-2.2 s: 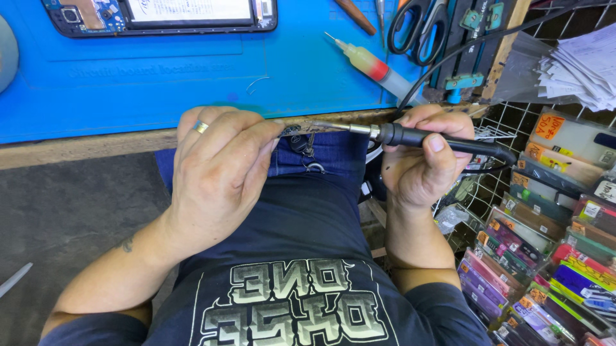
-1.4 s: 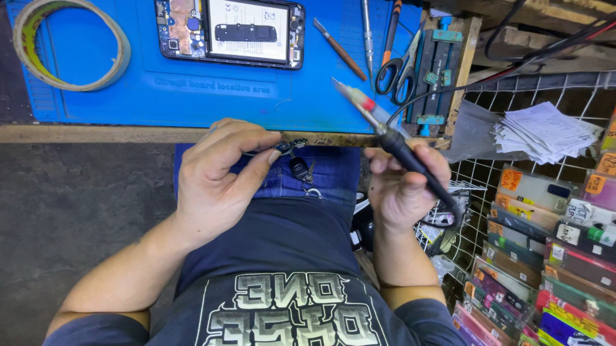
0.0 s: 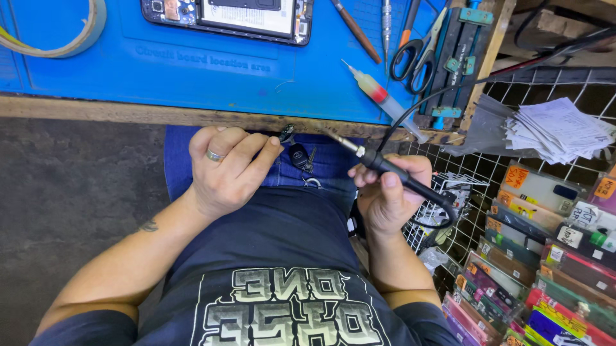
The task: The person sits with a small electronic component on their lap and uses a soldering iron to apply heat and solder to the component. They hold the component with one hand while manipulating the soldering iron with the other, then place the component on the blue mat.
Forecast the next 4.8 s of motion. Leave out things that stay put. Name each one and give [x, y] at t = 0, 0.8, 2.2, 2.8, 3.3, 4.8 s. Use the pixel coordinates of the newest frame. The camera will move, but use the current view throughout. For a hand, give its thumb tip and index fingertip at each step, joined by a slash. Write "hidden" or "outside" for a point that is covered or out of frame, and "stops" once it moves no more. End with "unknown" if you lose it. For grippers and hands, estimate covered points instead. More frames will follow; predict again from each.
black-handled soldering iron: [377, 161] [371, 150] [364, 153] stops
small circuit board: [286, 134] [284, 124] [295, 114] [296, 113] [296, 108] [296, 103]
left hand: [272, 149]/[276, 141] [275, 140]/[274, 131] [283, 144]/[291, 119] [285, 143]/[292, 120] [283, 129]/[288, 106] [282, 128]/[287, 105]
right hand: [387, 175]/[397, 160] [394, 154]/[394, 146] [371, 166]/[374, 152] [372, 164]/[376, 153] [373, 162]/[376, 152] [363, 176]/[368, 171]

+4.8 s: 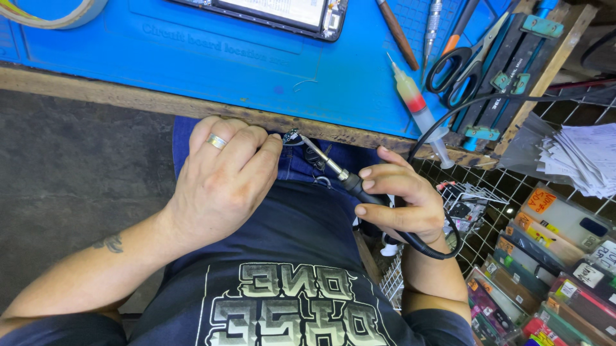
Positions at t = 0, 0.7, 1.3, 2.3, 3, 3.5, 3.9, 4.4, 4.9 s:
black-handled soldering iron: [357, 186] [358, 185] [355, 184] [360, 182] [360, 179] [361, 178] [363, 176] stops
small circuit board: [290, 136] [292, 133] [292, 131] [297, 128] [300, 126] [299, 123] [302, 121] [305, 121] [307, 119]
left hand: [272, 158]/[278, 139] [274, 157]/[281, 137] [277, 152]/[281, 133] [282, 149]/[286, 129] [282, 146]/[286, 126] [284, 142]/[287, 123] [286, 141]/[290, 121] [288, 141]/[292, 120] [291, 140]/[294, 118]
right hand: [355, 212]/[359, 211] [358, 211]/[362, 209] [360, 219]/[357, 210] [363, 214]/[365, 208] [359, 206]/[364, 203] [360, 200]/[365, 199] [364, 200]/[368, 200] [367, 201]/[369, 198] [371, 202]/[374, 198]

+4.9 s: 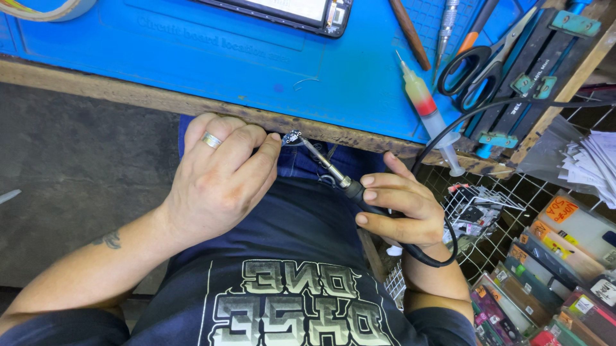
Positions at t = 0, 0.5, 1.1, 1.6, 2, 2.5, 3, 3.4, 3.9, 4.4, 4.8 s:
black-handled soldering iron: [356, 192] [356, 189] [364, 190] [351, 191] [350, 190] [359, 190] [403, 209] [423, 210] [486, 227] [482, 222] outside
small circuit board: [291, 137] [291, 135] [294, 131] [295, 125] [295, 124] [295, 125] [262, 140] [239, 171] [242, 195] [259, 189] [246, 171]
left hand: [275, 158]/[276, 138] [275, 157]/[279, 135] [280, 148]/[281, 131] [285, 149]/[284, 128] [285, 148]/[284, 128] [285, 149]/[284, 129] [245, 154]/[241, 137] [214, 188]/[212, 163] [222, 205]/[220, 195] [235, 200]/[236, 188] [227, 184]/[225, 161]
right hand: [359, 220]/[361, 217] [357, 217]/[359, 216] [360, 214]/[369, 217] [353, 208]/[357, 215] [353, 206]/[356, 212] [361, 212]/[367, 215] [409, 218]/[433, 210] [432, 214]/[468, 199] [495, 234]/[523, 209] [501, 230]/[517, 200] outside

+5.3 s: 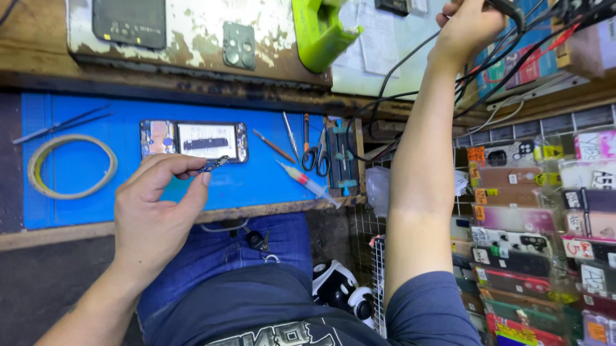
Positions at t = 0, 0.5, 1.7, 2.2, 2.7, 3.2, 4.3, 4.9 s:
black-handled soldering iron: [501, 6] outside outside outside hidden hidden hidden hidden
small circuit board: [214, 164] outside outside outside [257, 100] [249, 173] [249, 196] [253, 196]
left hand: [205, 178]/[200, 163] outside outside outside [243, 102]/[243, 82] [236, 180]/[237, 165] [235, 199]/[237, 186] [239, 197]/[241, 184]
right hand: outside outside outside outside [271, 119]/[266, 103] [261, 180]/[257, 168] [260, 206]/[260, 193] [261, 206]/[262, 192]

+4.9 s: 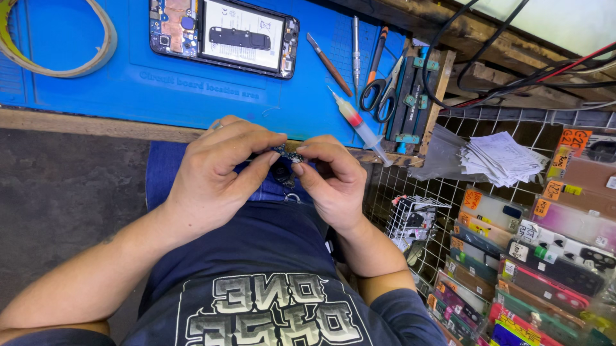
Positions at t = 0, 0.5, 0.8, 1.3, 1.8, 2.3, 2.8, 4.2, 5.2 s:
small circuit board: [290, 156] [290, 151] [290, 154] [284, 151] [283, 146] [277, 147] [276, 144] [272, 146] [265, 150]
left hand: [272, 157]/[279, 141] [275, 154]/[274, 148] [280, 165]/[275, 150] [275, 154]/[265, 156] [267, 148]/[258, 155] [265, 146]/[254, 155] [258, 156]/[262, 138] [263, 155]/[256, 143] [259, 158]/[249, 146]
right hand: [296, 168]/[302, 150] [304, 158]/[305, 149] [300, 161]/[304, 151] [291, 157]/[291, 147] [294, 151]/[291, 134] [286, 151]/[283, 142] [293, 154]/[288, 139] [286, 155]/[290, 141] [279, 159]/[279, 145]

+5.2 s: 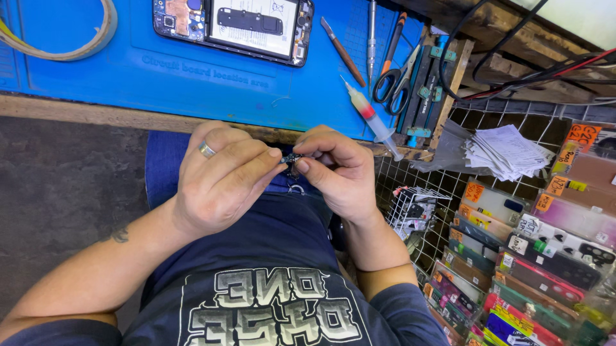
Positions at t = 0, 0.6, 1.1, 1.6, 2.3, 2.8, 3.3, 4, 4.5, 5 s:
small circuit board: [290, 159] [287, 160] [281, 149] [257, 124] [255, 117] [253, 123] [253, 123] [258, 126] [291, 109] [314, 122]
short thin solder wire: [279, 98] [279, 98] [279, 98] [279, 98] hidden hidden [273, 170] hidden hidden hidden
left hand: [283, 165]/[276, 156] [280, 166]/[271, 156] [274, 169]/[267, 160] [251, 143]/[252, 136] [257, 146]/[251, 124] [268, 182]/[267, 156] [259, 175]/[254, 165] [214, 96]/[216, 76] [204, 78]/[198, 60] [137, 12]/outside
right hand: [300, 164]/[300, 149] [297, 166]/[298, 151] [303, 151]/[298, 132] [339, 112]/[342, 100] [300, 103]/[302, 101] [270, 173]/[273, 162] [280, 167]/[281, 163] [277, 128]/[263, 109] [304, 115]/[303, 105] [325, 125]/[330, 119]

